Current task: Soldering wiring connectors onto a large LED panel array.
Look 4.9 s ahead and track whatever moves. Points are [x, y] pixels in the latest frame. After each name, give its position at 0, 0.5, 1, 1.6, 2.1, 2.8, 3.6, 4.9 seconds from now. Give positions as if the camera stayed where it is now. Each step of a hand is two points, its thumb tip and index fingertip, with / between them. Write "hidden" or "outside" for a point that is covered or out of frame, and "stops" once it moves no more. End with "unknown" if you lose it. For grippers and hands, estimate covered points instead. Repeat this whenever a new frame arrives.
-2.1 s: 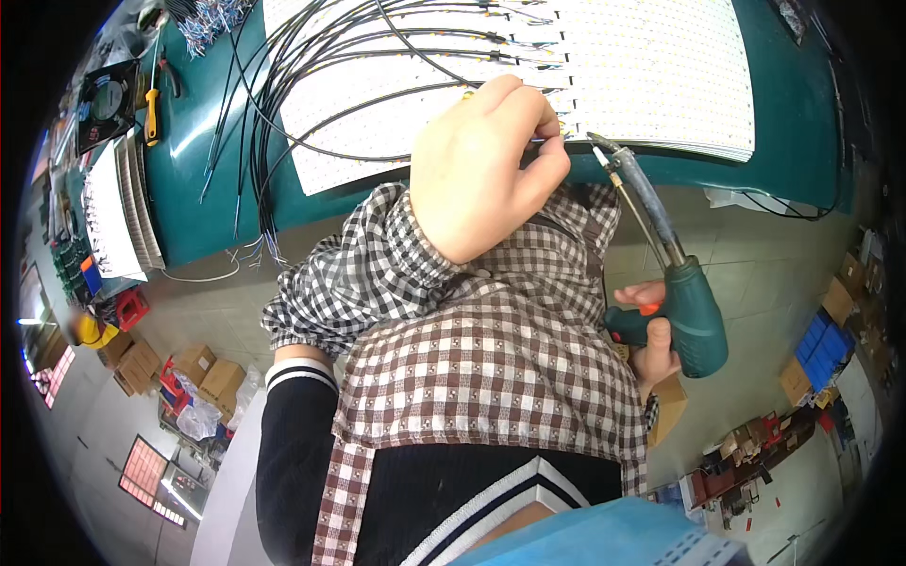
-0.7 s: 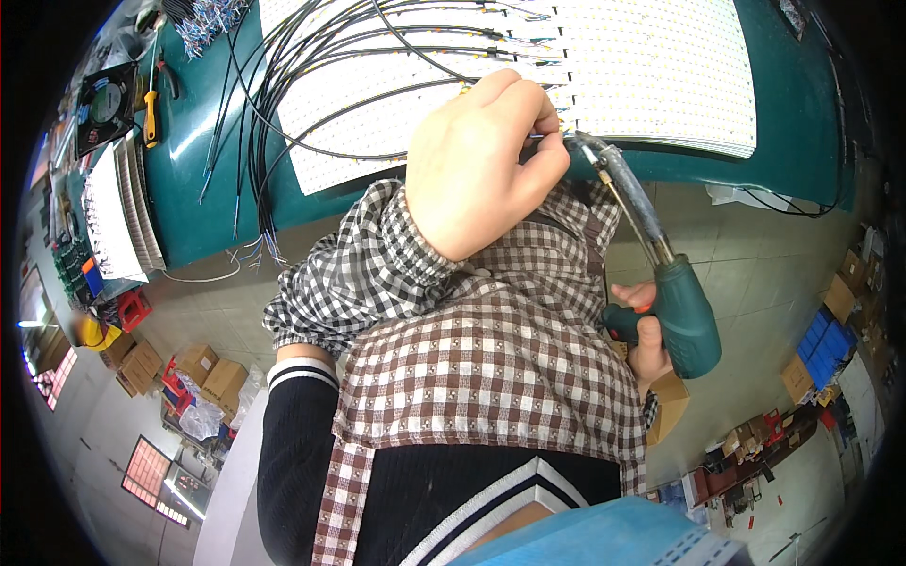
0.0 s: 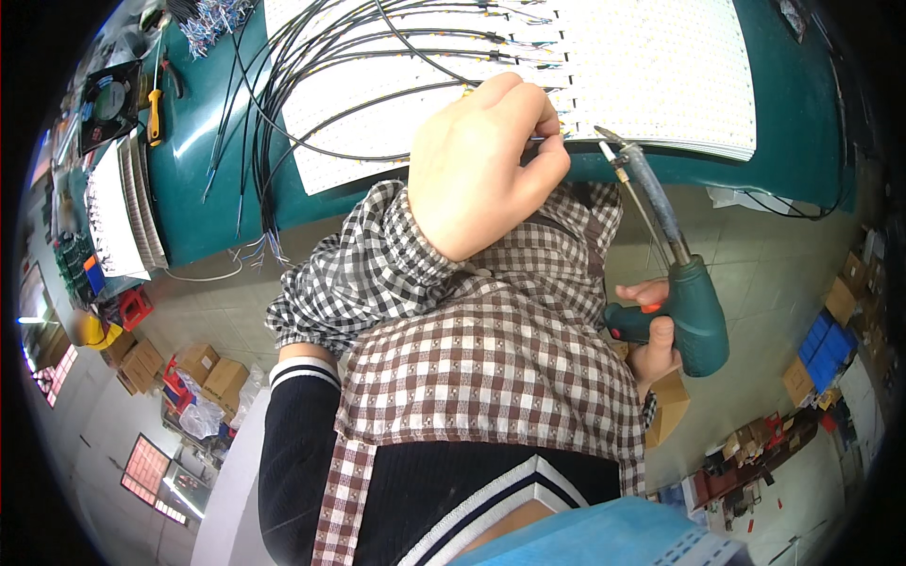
green soldering gun: [684, 289] [785, 94] [762, 93] [759, 95] [758, 133] [730, 99] [765, 109] [795, 223]
white LED panel: [566, 78] [566, 78] [566, 78] [566, 78] [566, 78] [470, 65] [457, 45] outside
bunch of black cables: [335, 50] [335, 50] [335, 50] [335, 50] [335, 50] [316, 90] [287, 67] outside
left hand: [542, 139]/[539, 131] [323, 153]/[306, 113] [314, 20]/outside [241, 43]/[223, 30] [278, 248]/[233, 140] [296, 174]/[274, 175] [259, 155]/[244, 164] unknown
right hand: [658, 323]/[649, 283] [814, 121]/[761, 60] [783, 118]/[735, 71] [782, 129]/[736, 83] [781, 164]/[734, 113] [752, 129]/[704, 76] [790, 140]/[741, 77] [802, 249]/[792, 201]

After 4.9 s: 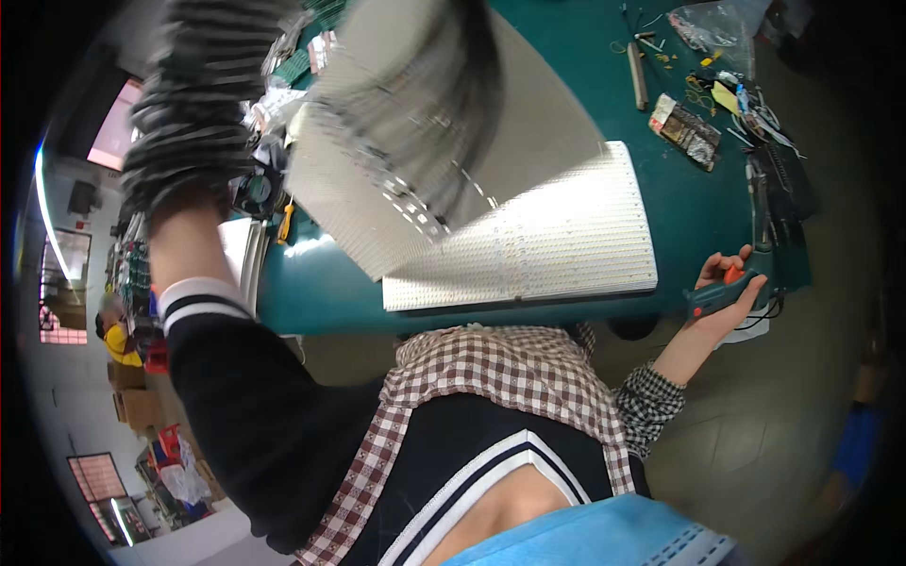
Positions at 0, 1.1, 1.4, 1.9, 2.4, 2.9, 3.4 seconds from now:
green soldering gun: [753, 269] [644, 219] [658, 223] [674, 226] [652, 179] [637, 216] [641, 215]
white LED panel: hidden [464, 248] [474, 269] [495, 288] stops
bunch of black cables: hidden [372, 249] [396, 278] [425, 313] stops
left hand: outside [310, 283]/[311, 244] [319, 313]/[329, 278] [303, 268]/[303, 238] [466, 215]/[462, 211] [481, 217]/[474, 212] [484, 217]/[475, 209]
right hand: [765, 286]/[747, 253] [656, 223]/[621, 211] [673, 234]/[638, 218] [686, 236]/[652, 219] [665, 192]/[629, 173] [656, 234]/[619, 215] [660, 232]/[621, 212]

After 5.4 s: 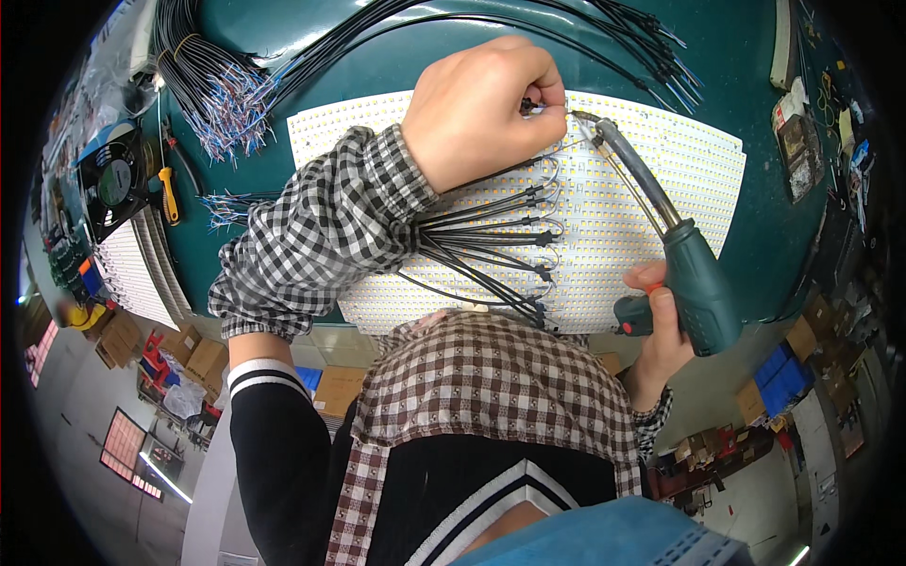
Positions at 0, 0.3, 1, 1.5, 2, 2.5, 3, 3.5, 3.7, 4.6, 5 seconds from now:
green soldering gun: [685, 262] [691, 266] [708, 265] [710, 269] [708, 269] [707, 265] [696, 268] [684, 271] [678, 267] [683, 270] [699, 267]
left hand: [552, 114]/[543, 99] [550, 112]/[539, 98] [540, 150]/[535, 125] [515, 142]/[532, 122] [539, 123]/[532, 108] [543, 118]/[533, 106] [546, 122]/[539, 106] [545, 123]/[538, 110] [546, 122]/[538, 110] [548, 121]/[538, 108] [528, 168]/[527, 143]
right hand: [650, 289]/[660, 264] [658, 291]/[658, 268] [687, 298]/[675, 268] [692, 299]/[677, 266] [690, 298]/[681, 257] [684, 292]/[687, 250] [669, 293]/[672, 259] [652, 298]/[657, 269] [651, 295]/[648, 274] [656, 296]/[651, 276] [673, 294]/[665, 267]

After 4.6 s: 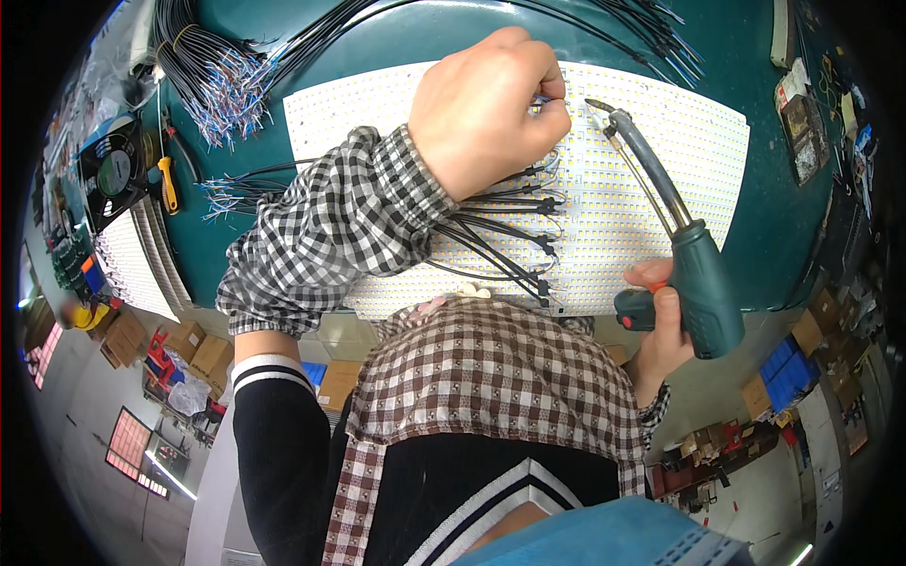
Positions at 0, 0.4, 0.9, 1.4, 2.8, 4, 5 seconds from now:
green soldering gun: [692, 260] [709, 257] [715, 262] [716, 256] [709, 257] [685, 257] [682, 255]
left hand: [550, 104]/[539, 90] [530, 151]/[528, 125] [516, 119]/[526, 104] [530, 107]/[522, 91] [548, 102]/[542, 87] stops
right hand: [664, 287]/[658, 266] [682, 285]/[673, 257] [691, 290]/[686, 257] [698, 286]/[684, 247] [684, 285]/[686, 245] [649, 285]/[657, 256] [654, 278]/[649, 264]

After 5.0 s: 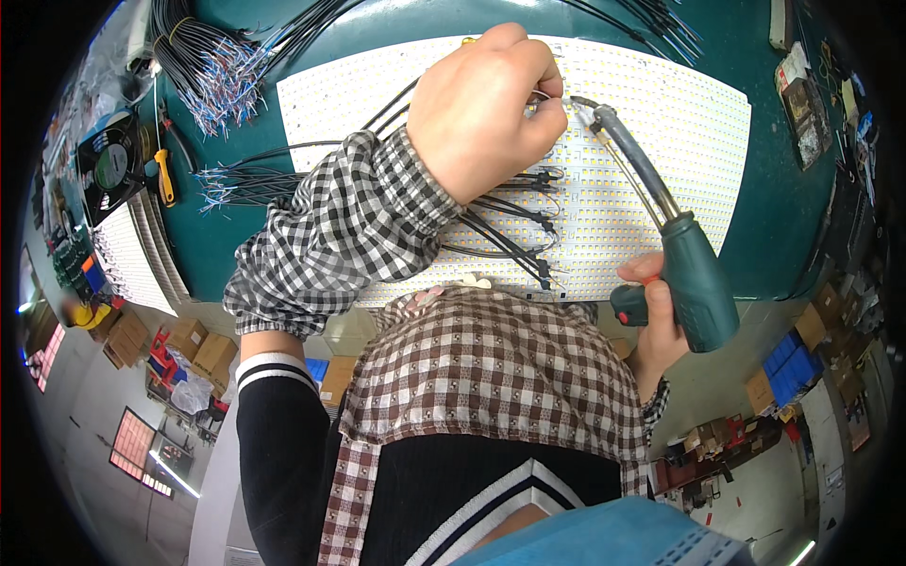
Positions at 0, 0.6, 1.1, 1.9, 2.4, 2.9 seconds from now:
green soldering gun: [682, 255] [711, 256] [712, 245] [721, 254] [708, 260] [697, 268]
left hand: [548, 99]/[541, 86] [549, 104]/[541, 84] [522, 105]/[526, 81] [549, 120]/[544, 108] [540, 118]/[533, 105] [545, 122]/[535, 108]
right hand: [653, 279]/[648, 263] [685, 281]/[676, 253] [712, 279]/[695, 223] [715, 294]/[706, 237] [699, 297]/[684, 252] [675, 298]/[667, 260]

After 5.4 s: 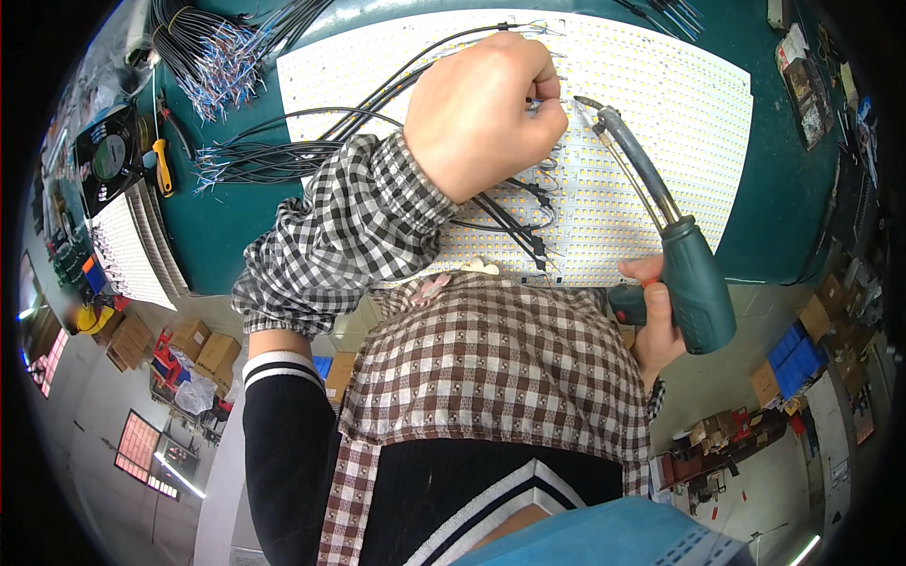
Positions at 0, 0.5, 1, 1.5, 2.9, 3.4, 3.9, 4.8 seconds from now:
green soldering gun: [682, 258] [703, 251] [705, 252] [704, 256] [672, 266] [666, 263] [674, 269] [704, 260]
left hand: [547, 102]/[538, 92] [512, 141]/[508, 124] [527, 109]/[527, 94] [541, 116]/[530, 102] [543, 117]/[534, 106] unknown
right hand: [656, 283]/[648, 264] [684, 278]/[667, 255] [685, 280]/[672, 250] [676, 280]/[674, 246] [647, 290]/[638, 274] [639, 286]/[632, 274] [648, 292]/[639, 273] [684, 286]/[668, 265]

